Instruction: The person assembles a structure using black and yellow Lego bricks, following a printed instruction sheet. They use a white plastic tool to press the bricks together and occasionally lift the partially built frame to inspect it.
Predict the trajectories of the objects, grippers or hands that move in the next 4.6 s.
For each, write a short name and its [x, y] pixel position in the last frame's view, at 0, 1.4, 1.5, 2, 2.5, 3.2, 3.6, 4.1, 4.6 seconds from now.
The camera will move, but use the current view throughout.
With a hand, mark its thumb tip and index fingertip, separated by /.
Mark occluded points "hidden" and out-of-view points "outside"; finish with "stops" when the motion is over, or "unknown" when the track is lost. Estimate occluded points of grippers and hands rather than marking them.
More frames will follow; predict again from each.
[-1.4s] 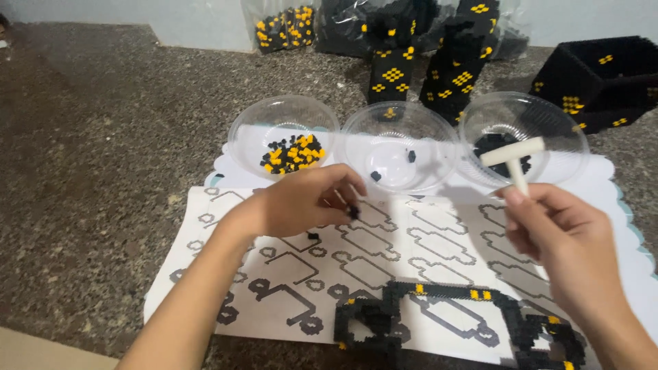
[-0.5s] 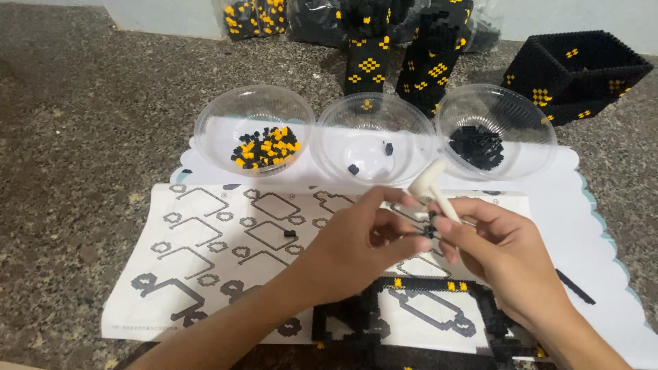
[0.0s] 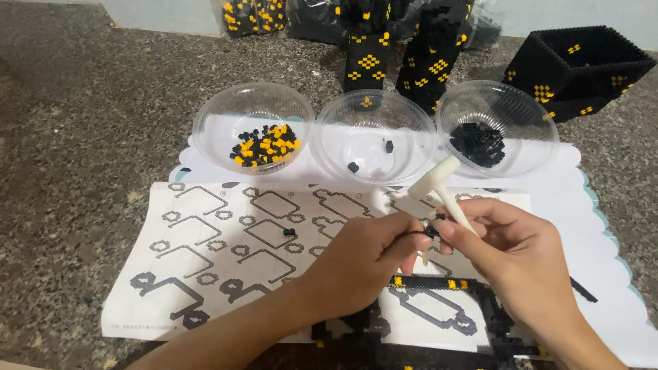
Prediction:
white plastic mallet: [441, 190] [441, 208] [442, 208] [476, 176] [470, 181] [483, 191] [497, 184] [491, 173] [476, 183]
small black brick: [436, 222] [433, 245] [432, 245] [441, 222] [435, 211] [444, 231] [437, 231] [429, 231] [425, 246]
left hand: [422, 238]/[405, 265] [430, 249]/[427, 253] [431, 250]/[426, 255] [433, 222]/[430, 217] [429, 216]/[441, 199] [441, 237]/[452, 219] [428, 231]/[435, 225] [415, 241]/[426, 204] [430, 243]/[440, 237]
right hand: [443, 227]/[438, 220] [442, 240]/[442, 229] [443, 239]/[443, 228] [450, 218]/[455, 214] [435, 228]/[454, 220] [434, 244]/[469, 236] [430, 254]/[477, 246] [435, 240]/[494, 241] [432, 250]/[492, 246]

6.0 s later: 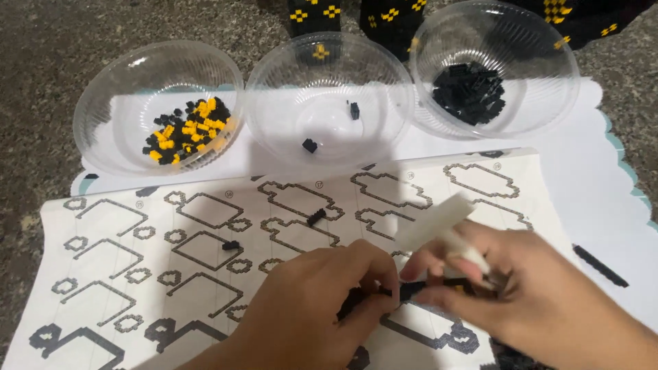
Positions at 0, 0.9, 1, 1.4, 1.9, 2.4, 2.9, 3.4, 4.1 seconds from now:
white plastic mallet: [444, 230] [479, 214] [474, 230] [457, 258] [451, 289] [454, 274] [456, 270] [458, 274] [446, 273]
small black brick: [409, 291] hidden hidden hidden [392, 300] [392, 297] [395, 296] [410, 294] [404, 295]
left hand: [386, 301]/[386, 291] [369, 296]/[367, 301] [366, 288]/[366, 302] [358, 280]/[358, 307] [374, 300]/[363, 285] [359, 303]/[362, 279] [365, 307]/[364, 277] [375, 287]/[366, 281] [378, 286]/[367, 274]
right hand: [419, 294]/[431, 291] [443, 278]/[498, 282] [437, 298]/[469, 294] [417, 303]/[438, 300] [403, 312]/[461, 322] [413, 313]/[466, 317] [413, 314]/[468, 314] [410, 312]/[467, 316] [407, 307]/[465, 314]

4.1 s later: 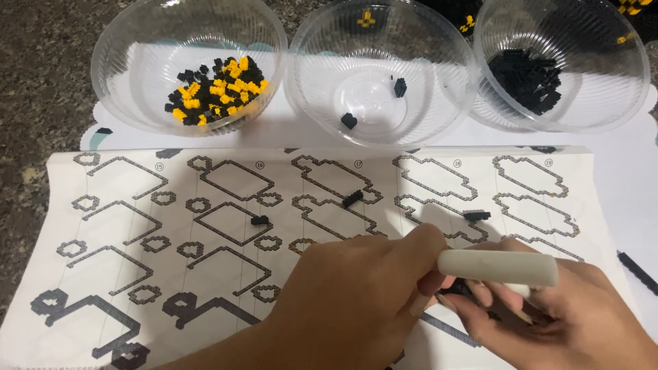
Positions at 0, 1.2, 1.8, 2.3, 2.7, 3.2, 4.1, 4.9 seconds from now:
white plastic mallet: [501, 270] [508, 271] [500, 271] [505, 272] [493, 278] [496, 279] [550, 223] [475, 260]
small black brick: [450, 290] [433, 292] [433, 293] [435, 291] [430, 293] [436, 292] [426, 284] [426, 284]
left hand: [434, 278]/[422, 264] [406, 295]/[417, 270] [414, 292]/[417, 272] [406, 294]/[418, 273] [419, 286]/[415, 270] [435, 288]/[432, 261] [410, 306]/[411, 269] [396, 286]/[391, 263]
right hand: [451, 302]/[523, 315] [457, 308]/[522, 316] [453, 308]/[517, 319] [454, 303]/[519, 314] [446, 306]/[511, 325] [447, 309]/[513, 323] [508, 296]/[533, 291] [504, 278]/[477, 247]

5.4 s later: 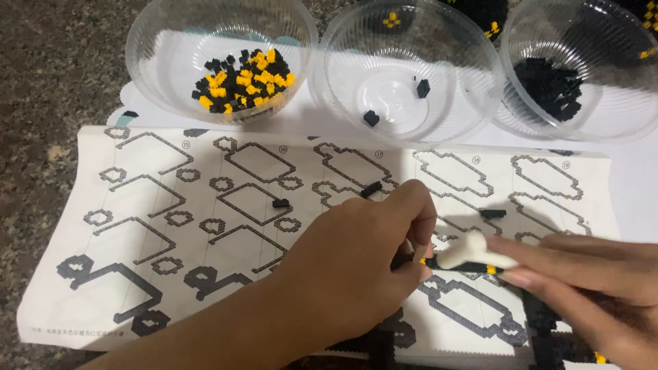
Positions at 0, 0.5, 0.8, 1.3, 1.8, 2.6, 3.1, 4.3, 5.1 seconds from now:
white plastic mallet: [476, 254] [482, 253] [491, 254] [468, 263] [501, 257] [476, 259] [491, 227] [518, 172] [546, 165]
left hand: [416, 267]/[415, 245] [421, 269]/[418, 245] [421, 268]/[418, 245] [423, 269]/[421, 246] [420, 267]/[423, 246] [421, 269]/[422, 248] [420, 279]/[420, 247] [440, 300]/[433, 254] [443, 296]/[452, 257]
right hand: [558, 313]/[514, 270] [523, 280]/[489, 230] [538, 277]/[495, 234] [510, 286]/[481, 234] [521, 286]/[484, 229] [516, 282]/[490, 231] [531, 266]/[506, 237] [492, 227]/[504, 219] [531, 209]/[524, 214]

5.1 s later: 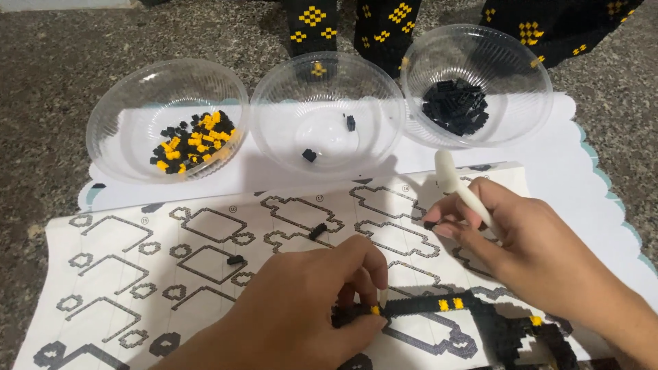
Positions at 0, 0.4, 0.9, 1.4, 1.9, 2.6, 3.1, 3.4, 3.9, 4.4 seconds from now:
white plastic mallet: [458, 185] [474, 175] [486, 187] [495, 188] [457, 247] [455, 256] [450, 258] [450, 250] [454, 251] [456, 256]
small black brick: [431, 225] [434, 226] [425, 246] [426, 247] [403, 290] [400, 295] stops
left hand: [371, 325]/[373, 287] [370, 298]/[364, 267] [371, 310]/[366, 282] [372, 315]/[371, 282] [371, 288]/[376, 274] [357, 296]/[372, 289] [347, 317]/[407, 282] [367, 301]/[369, 284] [353, 311]/[358, 289] [351, 309]/[356, 292]
right hand: [453, 225]/[449, 230] [451, 227]/[492, 229] [444, 252]/[511, 246] [444, 258]/[511, 255] [421, 299]/[475, 308] [416, 303]/[411, 287] [419, 300]/[476, 309] [417, 302]/[434, 304] [419, 302]/[469, 320] [421, 301]/[452, 306]

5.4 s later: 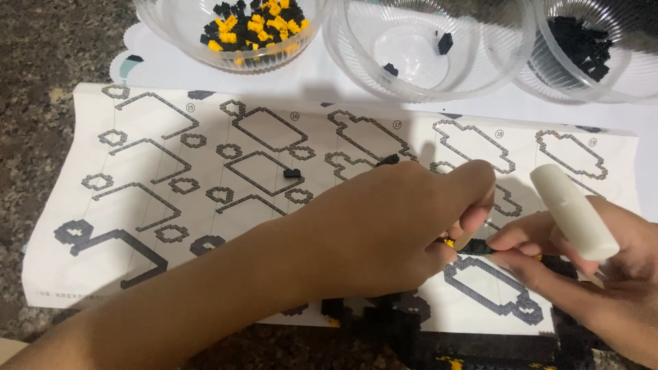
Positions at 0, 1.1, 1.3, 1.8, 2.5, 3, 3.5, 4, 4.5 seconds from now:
white plastic mallet: [576, 215] [560, 221] [563, 221] [561, 220] outside hidden [582, 271] [544, 273] [565, 272]
left hand: [437, 245]/[458, 229] [435, 250]/[474, 217] [441, 252]/[494, 218] [442, 253]/[489, 213] [571, 264]/[584, 154] unknown
right hand: [504, 262]/[541, 273] [498, 267]/[505, 245] [496, 266]/[497, 234] [501, 270]/[495, 229] [559, 245]/[602, 245] [563, 278]/[563, 212] [529, 280]/[519, 242] [513, 284]/[531, 245] [512, 290]/[524, 250]

